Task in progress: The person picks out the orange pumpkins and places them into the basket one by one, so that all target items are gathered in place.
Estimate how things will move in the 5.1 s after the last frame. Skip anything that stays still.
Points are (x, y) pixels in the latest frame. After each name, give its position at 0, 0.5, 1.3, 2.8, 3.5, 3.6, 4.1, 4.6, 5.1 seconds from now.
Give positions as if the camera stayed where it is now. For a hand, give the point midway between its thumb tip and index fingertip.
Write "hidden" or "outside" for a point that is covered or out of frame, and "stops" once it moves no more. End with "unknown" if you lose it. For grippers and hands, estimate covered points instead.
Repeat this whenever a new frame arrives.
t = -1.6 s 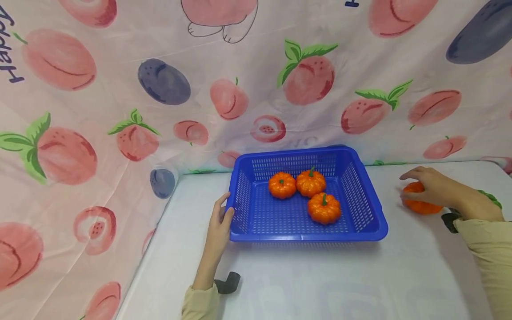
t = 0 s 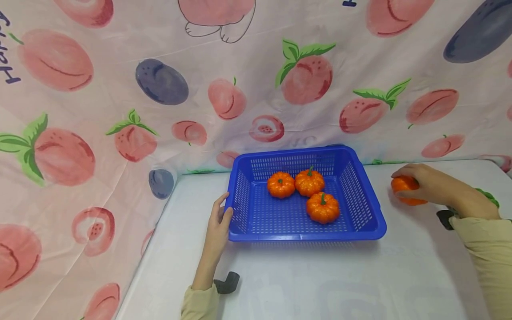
small orange pumpkin: (410, 189) (404, 185) (396, 180) (373, 176) (354, 176) (352, 176) (339, 181) (329, 185) (318, 188)
right hand: (395, 187) (390, 184) (382, 180) (360, 180) (344, 180) (341, 181) (328, 185) (319, 187) (309, 191)

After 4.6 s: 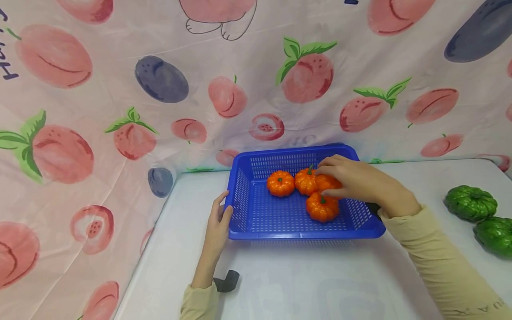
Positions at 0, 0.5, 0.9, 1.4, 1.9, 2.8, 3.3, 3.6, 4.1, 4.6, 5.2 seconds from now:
small orange pumpkin: (329, 184) (319, 187) (310, 190) (303, 193) (297, 196) (288, 203) (286, 205) (287, 206) stops
right hand: (319, 186) (309, 190) (302, 192) (293, 195) (286, 199) (276, 205) stops

